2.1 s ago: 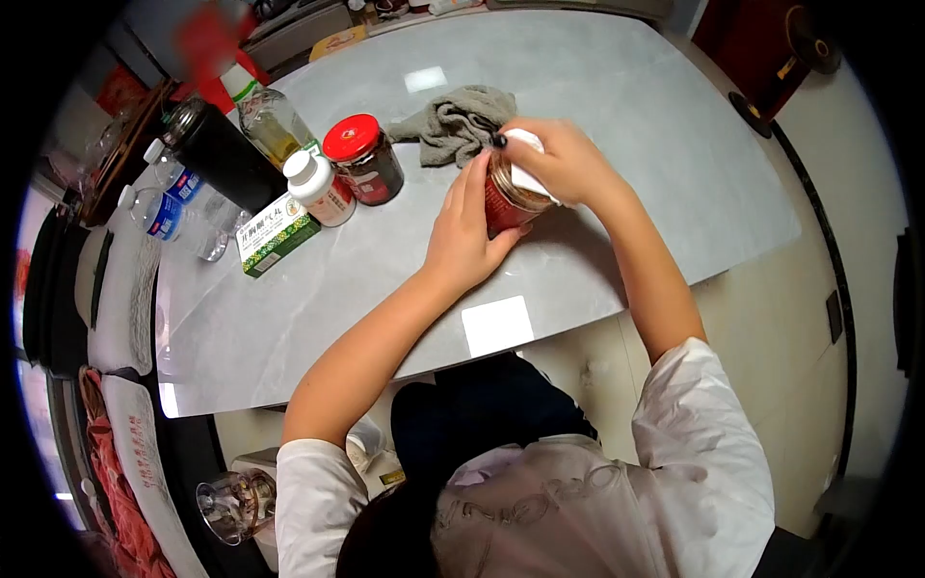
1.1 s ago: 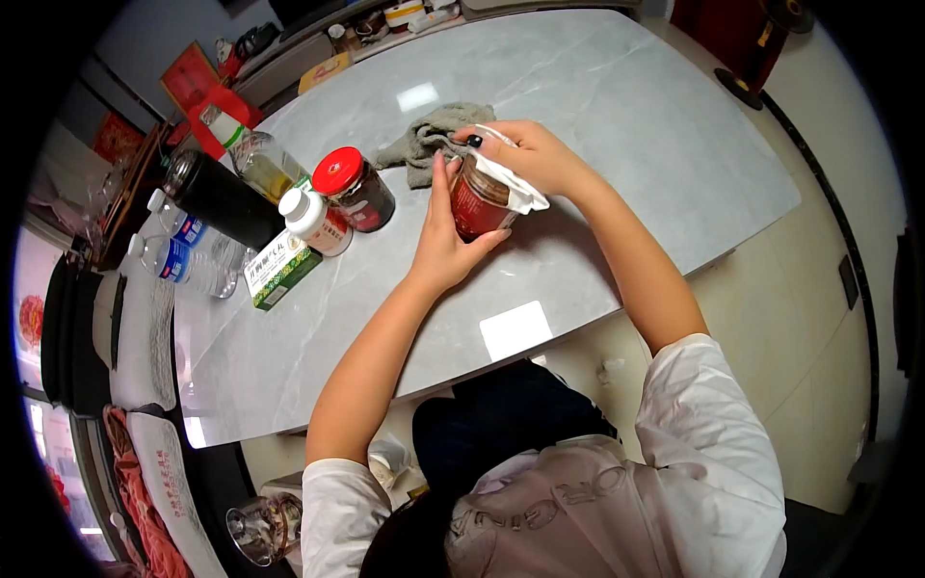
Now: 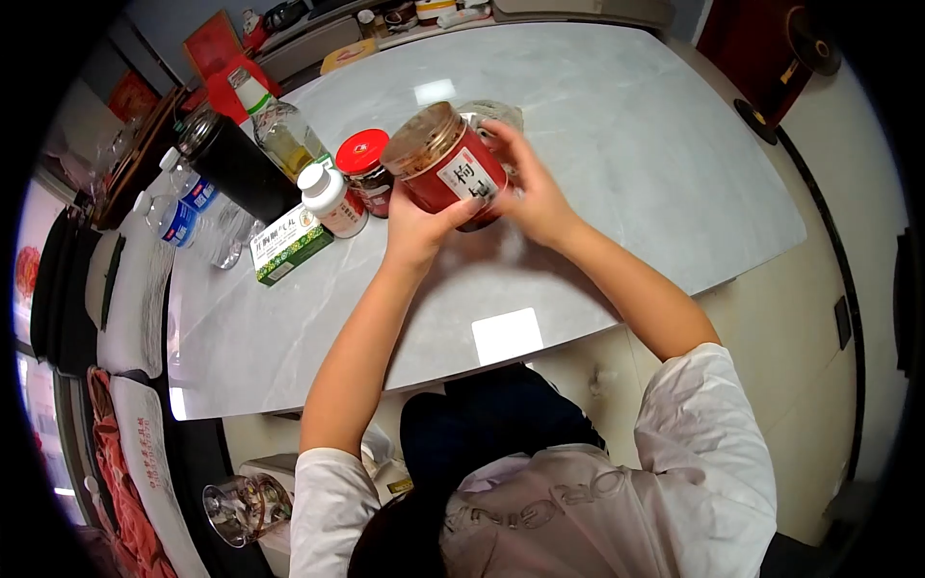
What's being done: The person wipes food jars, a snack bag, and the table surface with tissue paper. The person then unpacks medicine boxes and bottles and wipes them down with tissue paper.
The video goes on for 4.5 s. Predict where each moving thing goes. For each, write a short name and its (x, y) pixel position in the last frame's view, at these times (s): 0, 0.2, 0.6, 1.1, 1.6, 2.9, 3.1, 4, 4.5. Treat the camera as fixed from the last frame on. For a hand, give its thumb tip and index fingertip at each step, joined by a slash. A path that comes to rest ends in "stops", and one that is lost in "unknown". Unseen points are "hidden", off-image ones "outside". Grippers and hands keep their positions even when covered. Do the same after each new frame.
clear goji berry jar with red label: (448, 166) (459, 163) (467, 156) (464, 176) (482, 129) (455, 145) (466, 151) (420, 160) (462, 174)
white tissue: (429, 161) (407, 158) (409, 160) (417, 163) (489, 166) (464, 185) (473, 196) (468, 183) (480, 155)
left hand: (479, 203)/(441, 152) (479, 199)/(427, 151) (463, 181)/(428, 141) (424, 180)/(411, 148) (499, 214)/(499, 173) (477, 190)/(409, 136) (496, 207)/(417, 139) (447, 167)/(403, 152) (458, 175)/(450, 154)
right hand: (482, 196)/(489, 127) (472, 224)/(469, 140) (473, 210)/(478, 133) (460, 223)/(457, 153) (512, 166)/(484, 145) (480, 181)/(466, 148) (477, 189)/(465, 152) (474, 201)/(464, 168) (488, 173)/(480, 137)

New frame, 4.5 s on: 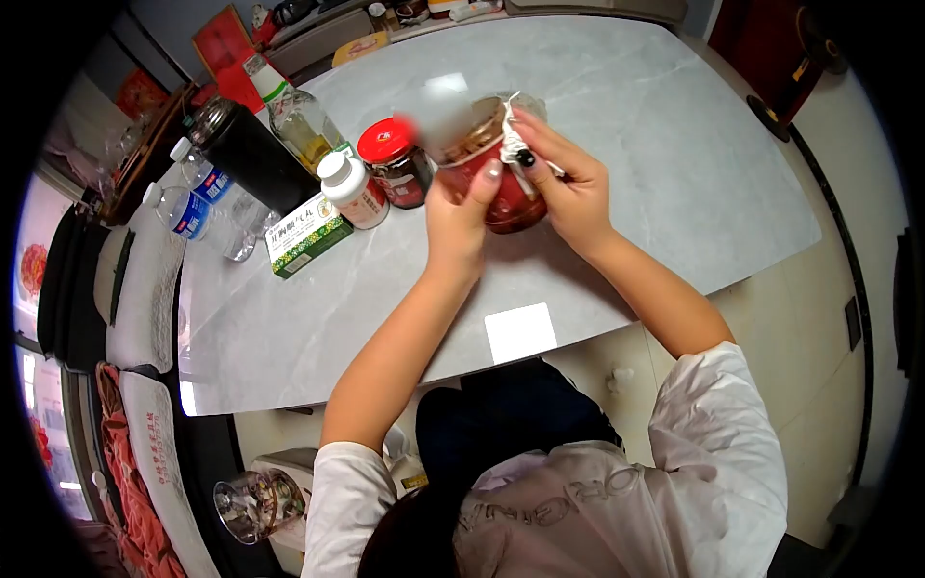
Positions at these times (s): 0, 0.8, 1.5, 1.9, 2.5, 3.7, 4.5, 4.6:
clear goji berry jar with red label: (494, 162) (452, 160) (515, 157) (444, 149) (506, 176) (464, 148) (515, 170) (507, 164)
white tissue: (515, 143) (503, 162) (544, 118) (484, 162) (532, 124) (518, 207) (512, 104) (535, 92)
left hand: (493, 162)/(480, 142) (418, 151)/(449, 137) (476, 153)/(490, 152) (425, 144)/(437, 134) (496, 167)/(490, 150) (499, 173)/(419, 128) (540, 209)/(476, 144) (523, 203)/(468, 138)
right hand: (522, 161)/(515, 125) (513, 182)/(496, 147) (552, 127)/(544, 99) (496, 190)/(484, 161) (534, 148)/(525, 115) (516, 168)/(488, 167) (553, 126)/(530, 117) (571, 122)/(555, 98)

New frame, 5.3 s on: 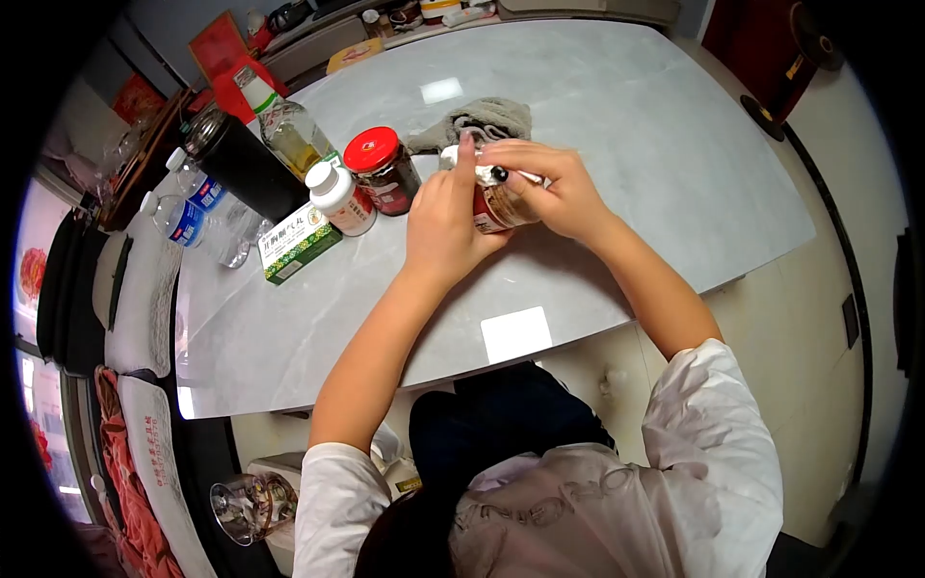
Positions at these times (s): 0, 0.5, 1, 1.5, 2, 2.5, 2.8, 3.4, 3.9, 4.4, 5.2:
clear goji berry jar with red label: (497, 205) (475, 200) (480, 179) (507, 190) (502, 196) (475, 168) (470, 182) (450, 181) (504, 121) (406, 67) (359, 130)
white tissue: (470, 162) (474, 166) (499, 131) (499, 138) (495, 143) (430, 110) (425, 127) (397, 144) (465, 172) (491, 231) (502, 224)
left hand: (507, 229)/(467, 135) (486, 192)/(415, 130) (505, 191)/(446, 145) (525, 233)/(472, 136) (521, 240)/(488, 155) (372, 156)/(424, 134) (384, 154)/(399, 132) (382, 174)/(397, 151) (462, 189)/(461, 180) (472, 221)/(485, 219) (480, 227)/(495, 223)
right hand: (516, 176)/(490, 160) (517, 185)/(503, 165) (517, 143)/(506, 125) (522, 136)/(505, 136) (518, 132)/(492, 125) (506, 221)/(482, 148) (502, 227)/(470, 167) (468, 229)/(467, 166) (503, 151)/(512, 121) (433, 87)/(418, 67) (392, 143)/(373, 134)

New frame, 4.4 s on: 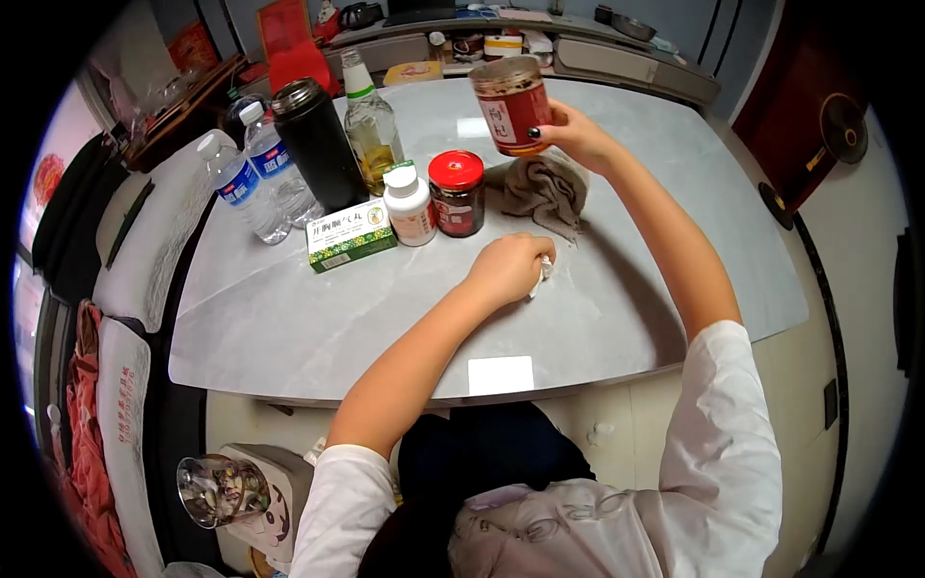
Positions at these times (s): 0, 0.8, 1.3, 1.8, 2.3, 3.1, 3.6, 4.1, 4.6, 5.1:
clear goji berry jar with red label: (513, 105) (433, 147) (426, 145) (435, 145) stops
white tissue: (543, 272) (555, 268) (555, 270) (492, 246) (412, 341) (415, 370) (427, 352) (435, 349) stops
white and gold sunflower seed bag: hidden hidden hidden hidden hidden (364, 567) (364, 567) (379, 549) (401, 531) (395, 537)
left hand: (535, 258)/(545, 259) (539, 265)/(551, 265) (544, 264)/(551, 265) (489, 256)/(492, 230) (398, 367)/(399, 333) (416, 391)/(409, 360) (397, 500)/(374, 491) (413, 549)/(382, 551) (425, 545)/(435, 548) (411, 550)/(421, 547)
right hand: (534, 132)/(519, 108) (463, 169)/(443, 155) (422, 153)/(446, 129) (426, 135)/(405, 84) (438, 418)/(416, 374) (437, 393)/(418, 379) (437, 371)/(419, 335) (405, 459)/(395, 437) (412, 492)/(388, 466) (422, 491)/(398, 463)

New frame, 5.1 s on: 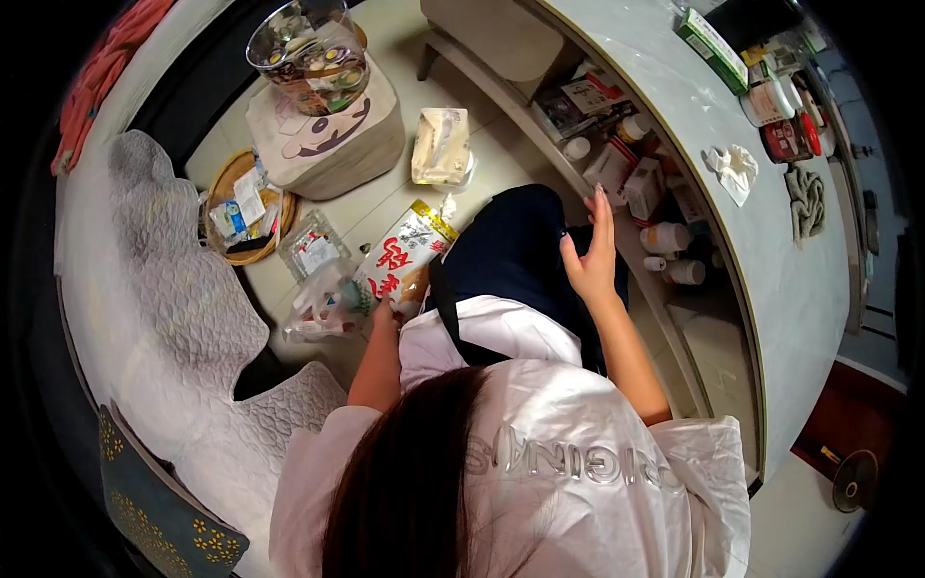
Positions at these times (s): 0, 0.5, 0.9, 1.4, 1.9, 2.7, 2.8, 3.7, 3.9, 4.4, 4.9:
white tissue: (733, 172) (733, 172) (733, 172) (733, 172) (733, 172) (749, 172) (747, 174) (636, 137) (705, 109) (661, 122) (626, 55)
white and gold sunflower seed bag: (405, 259) (405, 254) (396, 245) (379, 230) (665, 173) (767, 151) (764, 150) (780, 143) (786, 145) (803, 170) (799, 167)
left hand: (384, 287)/(392, 292) (380, 278)/(376, 273) (363, 275)/(358, 267) (319, 253)/(318, 241) (404, 164)/(414, 144) (578, 65)/(588, 63) (580, 67)/(588, 64) (613, 90)/(608, 89) (618, 92)/(611, 86) (630, 110)/(628, 95) (623, 107)/(621, 96)
right hand: (571, 235)/(599, 191) (581, 240)/(611, 198) (573, 247)/(599, 202) (509, 244)/(515, 203) (576, 207)/(628, 144) (745, 203)/(757, 184) (751, 203)/(759, 187) (658, 167)/(657, 142) (719, 138)/(730, 115) (684, 163)/(692, 137) (646, 95)/(642, 80)

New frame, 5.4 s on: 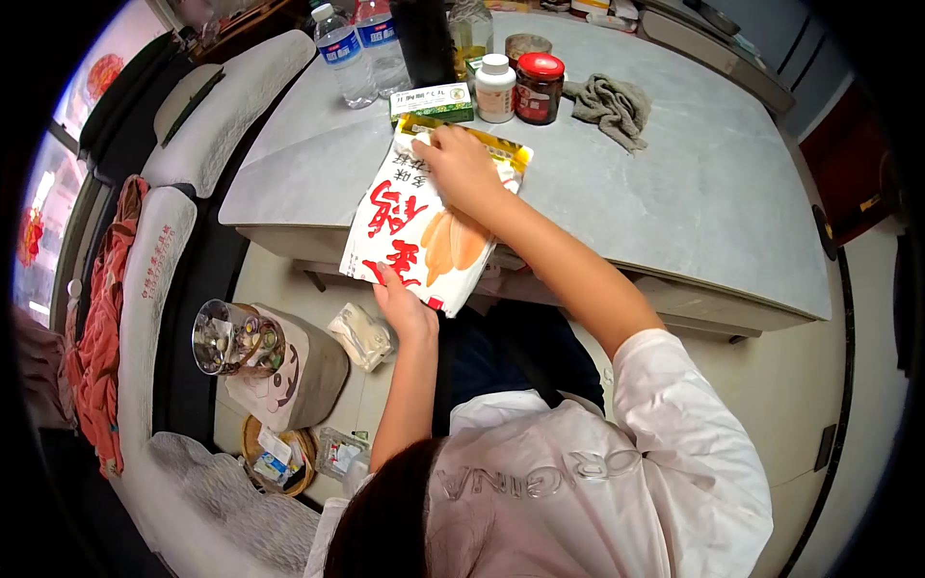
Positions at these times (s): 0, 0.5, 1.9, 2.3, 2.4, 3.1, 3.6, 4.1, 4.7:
white tissue: (422, 143) (441, 230) (703, 141) (661, 173) (648, 179) (608, 85) (621, 127) (580, 79) (663, 194)
white and gold sunflower seed bag: (431, 217) (405, 202) (596, 183) (581, 191) (547, 178) (541, 175) (541, 174) (542, 173) (558, 169)
gray cloth: (611, 108) (611, 108) (701, 132) (728, 155) stops
left hand: (381, 263)/(387, 249) (369, 261)/(375, 246) (543, 167)/(550, 166) (521, 182)/(524, 177) (482, 176)/(483, 171) (475, 169)/(476, 165) (477, 167)/(478, 161) (479, 168)/(480, 163) (491, 167)/(493, 160)
right hand: (432, 160)/(419, 146) (476, 255)/(454, 234) (704, 148)/(712, 136) (661, 174)/(672, 154) (647, 178)/(657, 146) (606, 85)/(615, 64) (626, 148)/(633, 126) (590, 93)/(585, 78) (677, 221)/(668, 193)

